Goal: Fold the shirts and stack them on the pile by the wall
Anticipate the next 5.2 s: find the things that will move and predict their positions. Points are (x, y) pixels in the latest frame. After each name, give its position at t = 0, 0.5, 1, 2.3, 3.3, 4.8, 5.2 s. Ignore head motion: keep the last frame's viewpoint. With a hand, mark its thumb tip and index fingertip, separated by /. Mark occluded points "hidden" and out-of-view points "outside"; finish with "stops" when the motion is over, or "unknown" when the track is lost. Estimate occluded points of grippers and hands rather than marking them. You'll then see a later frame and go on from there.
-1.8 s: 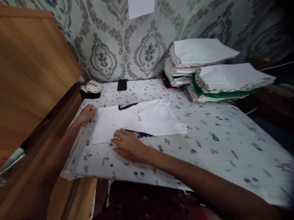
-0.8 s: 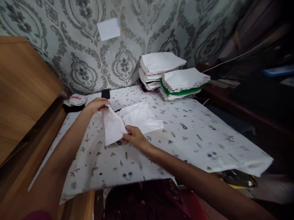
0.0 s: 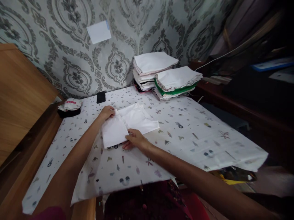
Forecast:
white shirt with black print: (126, 125) (127, 126) (128, 125) (127, 125) (126, 125) (136, 118) (137, 119)
left hand: (116, 112)/(115, 110) (113, 121)/(113, 116) (103, 114)/(105, 113) (106, 164)/(114, 153) (97, 155)/(100, 153) (141, 110)/(138, 105) (145, 112)/(141, 106)
right hand: (125, 137)/(122, 135) (118, 119)/(114, 115) (114, 117)/(113, 113) (109, 121)/(106, 118) (102, 130)/(101, 125) (146, 98)/(134, 100) (151, 97)/(138, 100)

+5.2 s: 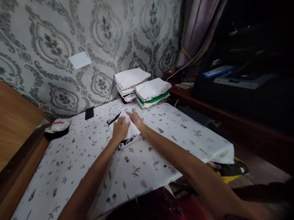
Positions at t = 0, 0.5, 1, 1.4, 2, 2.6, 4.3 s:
white shirt with black print: (124, 130) (124, 132) (123, 132) (125, 132) (122, 131) (121, 133) (115, 136)
left hand: (128, 122)/(125, 117) (128, 124)/(127, 119) (109, 120)/(108, 121) (111, 117)/(111, 120) (116, 148)/(120, 147) (116, 157)/(121, 153) unknown
right hand: (132, 108)/(122, 112) (118, 113)/(114, 115) (119, 123)/(118, 119) stops

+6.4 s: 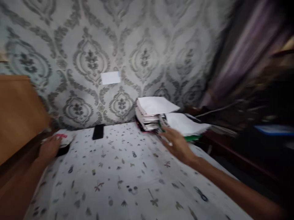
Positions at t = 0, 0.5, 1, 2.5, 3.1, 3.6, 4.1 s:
white shirt with colorful doodles: (62, 137) (76, 156) (107, 216) (109, 190) (113, 191) (112, 211) outside
left hand: (58, 145)/(62, 144) (83, 138)/(79, 138) (107, 161)/(100, 162) (40, 104)/(39, 114) (74, 159)/(72, 160) outside outside
right hand: (164, 139)/(161, 136) (130, 190)/(125, 166) (127, 193)/(128, 189) (186, 92)/(178, 89) (154, 153)/(153, 150) outside outside

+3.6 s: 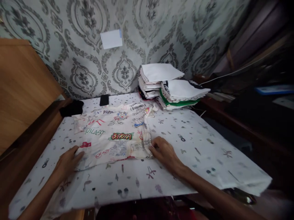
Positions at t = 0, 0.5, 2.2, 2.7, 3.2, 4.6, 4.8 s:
white shirt with colorful doodles: (117, 134) (120, 148) (124, 150) (152, 126) (118, 143) (123, 130) (121, 130)
left hand: (84, 151)/(79, 154) (72, 169)/(63, 172) (106, 116)/(105, 118) (101, 128)/(109, 133) (91, 153)/(95, 149) (91, 109)/(88, 105) (88, 122)/(88, 121)
right hand: (151, 145)/(154, 148) (171, 155)/(179, 159) (195, 98)/(202, 100) unknown

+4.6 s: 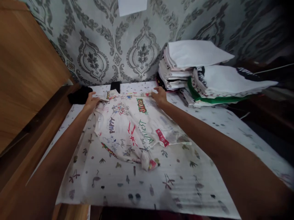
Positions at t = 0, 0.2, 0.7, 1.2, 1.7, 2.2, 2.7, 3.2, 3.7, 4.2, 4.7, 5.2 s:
white shirt with colorful doodles: (135, 124) (133, 125) (133, 124) (133, 144) (130, 146) (130, 146) (130, 151) (127, 156) (129, 148) (131, 147) (133, 146) (132, 150)
left hand: (100, 98)/(97, 94) (97, 114)/(97, 113) (112, 147)/(115, 150) (86, 176)/(95, 177) (111, 156)/(116, 145) (92, 148)/(92, 136) (95, 201)/(108, 186) (78, 195)/(83, 201) (94, 167)/(92, 147) (101, 115)/(101, 111) (98, 98)/(96, 102) (97, 116)/(99, 118)
right hand: (151, 93)/(152, 90) (158, 105)/(157, 103) (184, 138)/(173, 137) (200, 171)/(196, 183) (156, 152)/(148, 144) (168, 139)/(164, 130) (134, 198)/(133, 203) outside (172, 167)/(167, 149) (158, 117)/(154, 113) (153, 102)/(150, 102) (157, 107)/(154, 105)

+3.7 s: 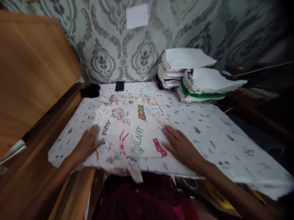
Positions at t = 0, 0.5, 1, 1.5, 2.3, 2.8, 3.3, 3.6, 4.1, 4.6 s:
white shirt with colorful doodles: (131, 130) (132, 131) (133, 132) (133, 132) (134, 135) (134, 135) (133, 135) (134, 132) (135, 134) (136, 136)
left hand: (102, 142)/(101, 128) (109, 104)/(109, 102) (107, 92)/(105, 95) (108, 101)/(109, 104) (108, 121)/(111, 122) (106, 122)/(107, 125) (148, 108)/(148, 104) (149, 100)/(149, 101) (149, 108)/(152, 109) (144, 113)/(145, 106)
right hand: (163, 142)/(161, 130) (155, 107)/(152, 105) (152, 97)/(150, 98) (155, 101)/(153, 100) (158, 104)/(155, 104) (158, 104)/(154, 104) (159, 105)/(156, 104) (151, 112)/(148, 111) (152, 106)/(150, 106) (163, 102)/(157, 101)

